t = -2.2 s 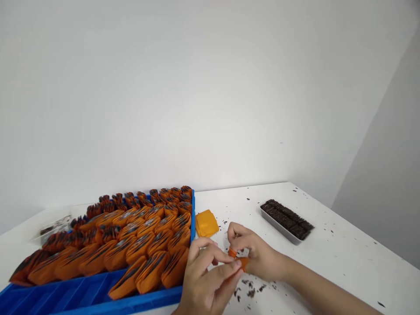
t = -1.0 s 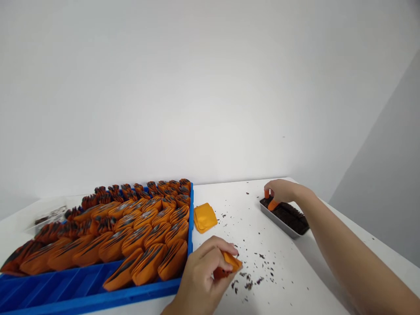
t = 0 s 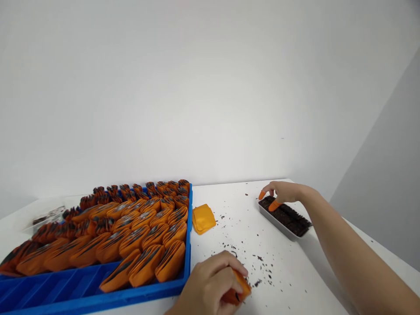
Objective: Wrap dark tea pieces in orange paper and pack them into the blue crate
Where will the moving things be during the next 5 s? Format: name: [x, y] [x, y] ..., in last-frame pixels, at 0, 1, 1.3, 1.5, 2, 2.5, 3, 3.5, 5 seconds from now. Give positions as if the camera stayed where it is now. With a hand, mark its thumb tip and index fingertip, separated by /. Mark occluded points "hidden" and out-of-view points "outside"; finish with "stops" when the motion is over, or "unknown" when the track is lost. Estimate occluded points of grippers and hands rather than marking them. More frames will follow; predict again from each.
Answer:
orange paper pouch: [238, 289] [237, 288] [236, 284] [236, 284] [236, 284] [225, 264] [227, 268] [214, 257] [216, 258]
dark tea piece: hidden hidden hidden hidden hidden [268, 205] [263, 192] [230, 237] [216, 252]
left hand: [237, 289]/[243, 297] [237, 285]/[242, 293] [237, 283]/[240, 290] [237, 282]/[240, 290] [236, 282]/[240, 289] [234, 265]/[226, 261] [234, 263]/[237, 267] [224, 248]/[214, 259] [229, 254]/[209, 227]
right hand: [271, 210]/[262, 198] [274, 212]/[263, 199] [275, 212]/[266, 202] [272, 213]/[267, 203] [265, 208]/[264, 202] [268, 208]/[264, 206] [261, 189]/[261, 190] [237, 237]/[230, 230] [223, 256]/[217, 246]

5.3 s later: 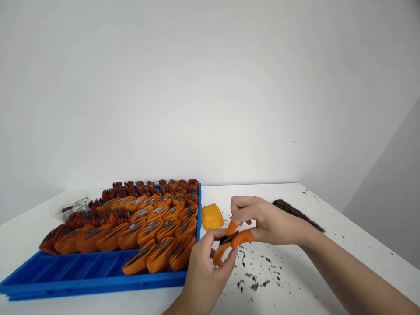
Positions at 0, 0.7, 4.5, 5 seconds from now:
dark tea piece: [227, 240] [224, 228] hidden hidden
right hand: [233, 247]/[228, 238] [229, 243]/[229, 230] [178, 208]/[186, 211] [209, 232]/[208, 208]

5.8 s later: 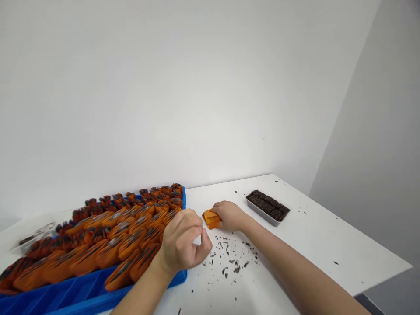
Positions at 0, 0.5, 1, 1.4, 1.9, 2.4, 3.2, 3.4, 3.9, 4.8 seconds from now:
thick stack of orange paper pouches: [211, 218] [217, 217] [226, 200] [223, 201] [222, 201] stops
thin stack of orange paper pouches: hidden [216, 225] [216, 225] [216, 225] [216, 225] [216, 225] [215, 223] [217, 214] [203, 205] [203, 205]
orange paper pouch: hidden hidden hidden hidden hidden hidden [215, 230] [215, 230] [215, 230] [215, 213]
left hand: [201, 227]/[203, 239] [226, 271]/[224, 288] [231, 275]/[225, 292] [232, 274]/[225, 291] [225, 273]/[232, 288] [232, 274]/[226, 288] [231, 275]/[226, 282] [232, 273]/[224, 286] [229, 270]/[223, 290] [210, 236]/[214, 225]
right hand: [214, 224]/[215, 218] [223, 216]/[220, 219] [228, 202]/[228, 201] [223, 209]/[223, 199] [229, 205]/[227, 200] [216, 236]/[214, 217] [217, 221]/[220, 224] [218, 214]/[221, 216] [217, 214]/[215, 204] [217, 217]/[219, 204]

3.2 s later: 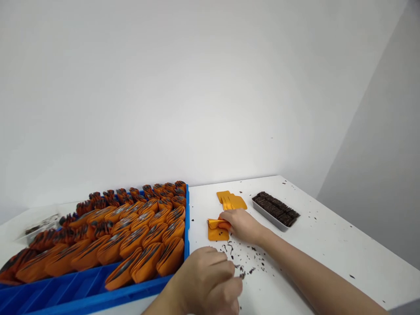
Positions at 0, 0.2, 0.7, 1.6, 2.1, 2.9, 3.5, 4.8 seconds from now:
thin stack of orange paper pouches: [219, 224] [221, 215] [207, 204] stops
orange paper pouch: [219, 234] [219, 234] [219, 234] [219, 214] [220, 216] [221, 231] [224, 223] [224, 233]
left hand: [238, 284]/[232, 291] [239, 283]/[229, 296] [236, 280]/[229, 300] [215, 240]/[220, 228] [212, 224]/[215, 221] [217, 225]/[218, 227] [216, 223]/[220, 216] [223, 233]/[231, 228]
right hand: [221, 222]/[224, 225] [223, 215]/[225, 217] [222, 214]/[219, 205] [222, 218]/[224, 205] [219, 228]/[217, 207] [218, 235]/[221, 232] [222, 222]/[216, 226] [218, 231]/[225, 234]

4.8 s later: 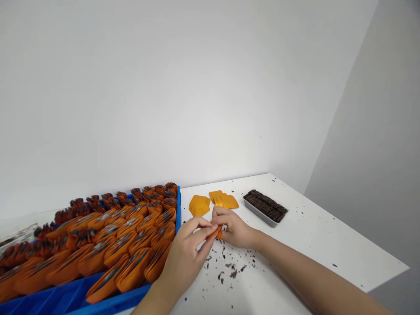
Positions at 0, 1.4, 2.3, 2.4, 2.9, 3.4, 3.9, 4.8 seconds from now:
orange paper pouch: [215, 233] [215, 231] [208, 229] [207, 229] [200, 229] [194, 225] [199, 221] [201, 224]
left hand: [214, 233]/[221, 228] [213, 234]/[219, 238] [203, 233]/[209, 238] [203, 231]/[207, 237] [209, 225]/[201, 223] [203, 218]/[200, 218] [204, 222]/[194, 215] [205, 225]/[197, 217]
right hand: [209, 232]/[217, 234] [223, 226]/[218, 215] [252, 196]/[248, 195] [251, 199]/[249, 196] [250, 201]/[248, 193] [249, 200]/[248, 190] [253, 202]/[247, 191] [264, 209]/[250, 188]

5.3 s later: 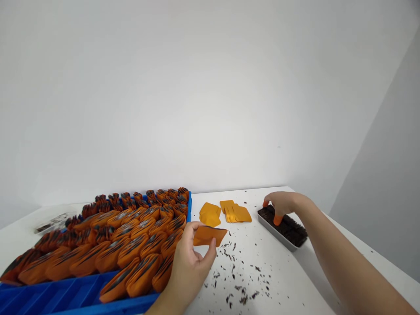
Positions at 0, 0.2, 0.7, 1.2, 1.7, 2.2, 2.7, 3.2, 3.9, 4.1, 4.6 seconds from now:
left hand: [214, 238]/[204, 227] [214, 238]/[203, 228] [215, 239]/[204, 229] [215, 242]/[204, 230] [214, 241]/[204, 230] [215, 243]/[204, 231] [216, 242]/[204, 231] [216, 243]/[205, 230] [217, 245]/[206, 232] [216, 244]/[206, 231] [216, 235]/[216, 237]
right hand: [280, 225]/[265, 207] [273, 218]/[266, 206] [270, 212]/[266, 203] [276, 215]/[267, 203] [276, 215]/[269, 204] [275, 214]/[274, 207] [273, 223]/[262, 209] [264, 219]/[267, 214] [261, 214]/[266, 211] [262, 214]/[263, 210] [263, 217]/[264, 214]

